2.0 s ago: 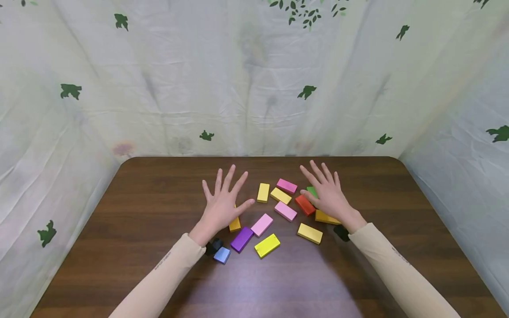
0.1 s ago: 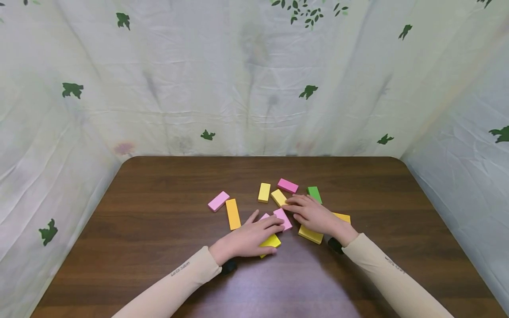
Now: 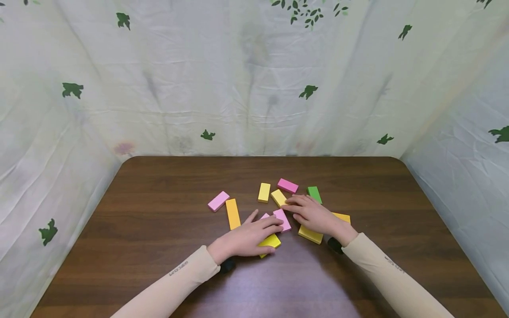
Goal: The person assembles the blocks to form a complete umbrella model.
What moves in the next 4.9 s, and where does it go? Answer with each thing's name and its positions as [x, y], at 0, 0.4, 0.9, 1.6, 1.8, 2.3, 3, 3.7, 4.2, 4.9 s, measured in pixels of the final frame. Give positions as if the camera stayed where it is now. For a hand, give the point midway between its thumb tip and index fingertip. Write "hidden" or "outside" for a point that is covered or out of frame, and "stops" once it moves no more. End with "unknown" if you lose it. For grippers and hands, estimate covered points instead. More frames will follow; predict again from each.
light pink block: [282, 220] [283, 222] [283, 224] [283, 227] stops

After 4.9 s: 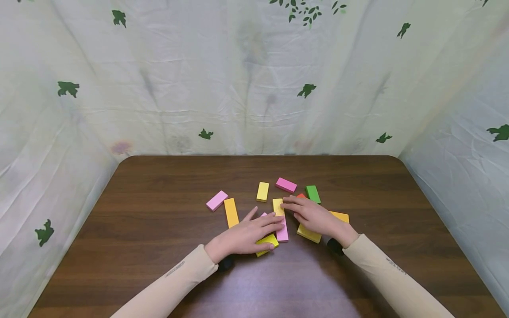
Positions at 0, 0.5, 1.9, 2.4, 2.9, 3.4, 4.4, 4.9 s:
hot pink block: [286, 185] [285, 184] [278, 187] [276, 189] [277, 190] stops
left hand: [271, 235] [275, 228] [274, 229] [275, 228] [275, 229] [275, 234] [275, 235] [277, 218]
right hand: [280, 210] [286, 195] [276, 199] [275, 199] [275, 200] [276, 204] [277, 203] [281, 198]

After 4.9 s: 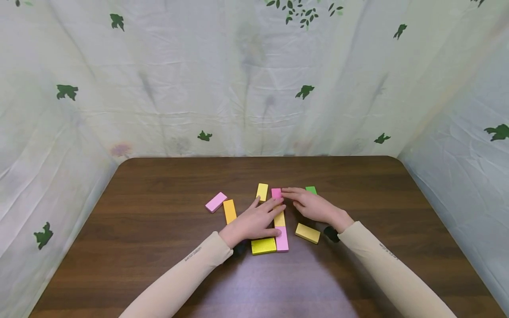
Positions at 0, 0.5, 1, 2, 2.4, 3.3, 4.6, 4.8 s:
long orange block: [344, 217] [344, 217] [344, 217] [327, 216] [328, 216] [325, 207] [299, 185] [297, 184]
right hand: [279, 199] [289, 199] [299, 203] [314, 213] [318, 216] [314, 206] [289, 185] [287, 183]

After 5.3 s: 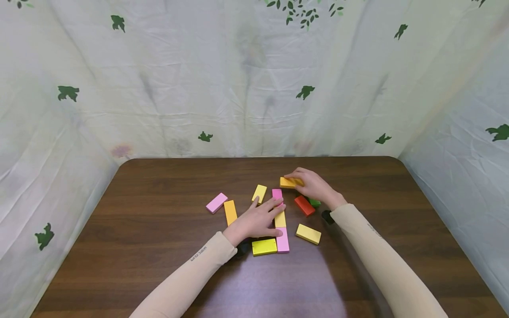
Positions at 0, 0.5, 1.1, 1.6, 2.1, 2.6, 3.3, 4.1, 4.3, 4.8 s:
pale yellow block: [259, 193] [259, 193] [259, 193] [259, 193] [259, 193] [259, 193] [258, 193] [252, 205] stops

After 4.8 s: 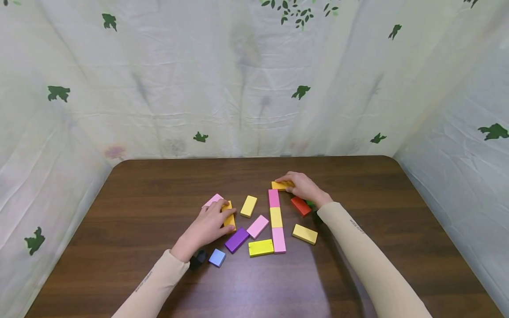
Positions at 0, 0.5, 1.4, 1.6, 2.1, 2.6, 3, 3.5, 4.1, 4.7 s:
long orange block: [228, 216] [230, 211] [231, 208] [232, 207] [234, 199] [244, 191] [250, 188] [257, 186] [261, 186] [263, 187]
left hand: [228, 219] [227, 216] [226, 210] [227, 208] [227, 201] [236, 191] [243, 189] [250, 186] [255, 185] [258, 187]

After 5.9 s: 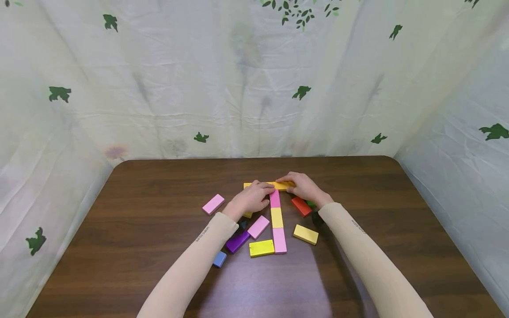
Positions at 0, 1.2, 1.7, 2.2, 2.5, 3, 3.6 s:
green block: [311, 203] [311, 203] [311, 203] [311, 203] [310, 196] [310, 196] [311, 191]
right hand: [274, 185] [277, 184] [290, 183] [298, 190] [299, 195] [300, 196] [302, 190]

